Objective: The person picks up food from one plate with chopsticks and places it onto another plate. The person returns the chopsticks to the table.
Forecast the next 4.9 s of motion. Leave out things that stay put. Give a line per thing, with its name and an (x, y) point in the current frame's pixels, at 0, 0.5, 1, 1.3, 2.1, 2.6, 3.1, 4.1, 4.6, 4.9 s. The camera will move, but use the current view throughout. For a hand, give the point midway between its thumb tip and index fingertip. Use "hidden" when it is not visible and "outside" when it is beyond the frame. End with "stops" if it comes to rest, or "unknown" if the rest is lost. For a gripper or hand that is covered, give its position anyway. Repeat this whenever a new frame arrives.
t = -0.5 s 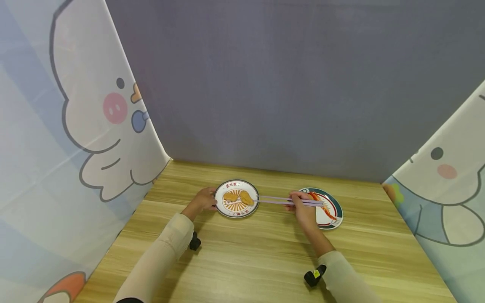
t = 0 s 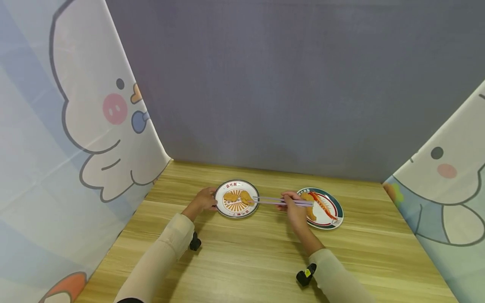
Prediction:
pair of purple chopsticks: (280, 201) (274, 201) (272, 201) (273, 201) (276, 200) (283, 199) (298, 200) (331, 208) (345, 213) (351, 217)
fried chicken wing piece: (246, 198) (246, 198) (245, 197) (246, 197) (247, 195) (253, 193) (264, 191) (291, 192) (304, 196) (309, 197)
right hand: (284, 197) (277, 198) (275, 197) (277, 197) (281, 196) (289, 194) (304, 195) (341, 202) (355, 208) (362, 212)

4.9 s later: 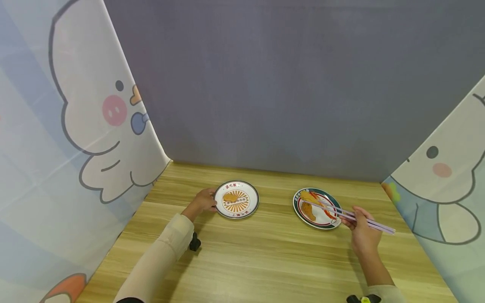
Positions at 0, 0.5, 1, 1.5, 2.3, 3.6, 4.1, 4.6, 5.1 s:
pair of purple chopsticks: (350, 216) (356, 221) (360, 225) (358, 228) (362, 227) (327, 204) (316, 202) (302, 201) (284, 201)
fried chicken wing piece: (308, 197) (313, 199) (316, 202) (316, 205) (317, 209) stops
right hand: (360, 211) (367, 216) (370, 221) (369, 223) (372, 222) (334, 199) (322, 196) (307, 196) (289, 196)

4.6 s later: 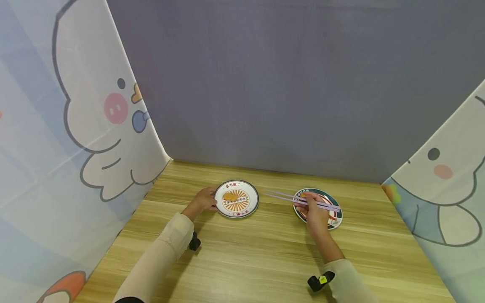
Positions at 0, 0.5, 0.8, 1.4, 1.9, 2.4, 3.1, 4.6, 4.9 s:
pair of purple chopsticks: (302, 201) (285, 201) (280, 200) (273, 202) (264, 200) (258, 199) (252, 200) (263, 202) (267, 202)
right hand: (308, 196) (289, 196) (284, 196) (275, 198) (265, 196) (258, 194) (253, 195) (265, 198) (268, 198)

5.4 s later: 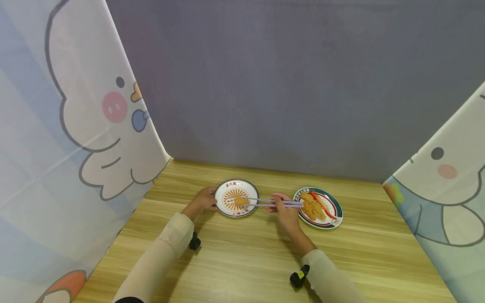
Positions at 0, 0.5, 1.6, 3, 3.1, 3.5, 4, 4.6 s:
pair of purple chopsticks: (272, 202) (277, 202) (294, 199) (326, 201) (328, 201) (335, 203) (344, 204) (353, 207)
small fried chicken drumstick: (242, 200) (246, 198) (260, 194) (288, 188) (289, 187) (298, 188) (306, 188) (316, 190)
right hand: (274, 199) (280, 197) (298, 195) (333, 194) (336, 194) (344, 196) (352, 197) (361, 201)

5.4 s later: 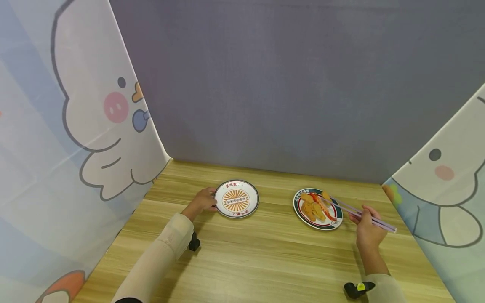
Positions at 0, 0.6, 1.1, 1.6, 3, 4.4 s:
pair of purple chopsticks: (360, 215) (363, 215) (361, 210) (350, 205) (296, 228) (280, 243)
right hand: (370, 210) (372, 209) (369, 204) (353, 200) (290, 229) (278, 252)

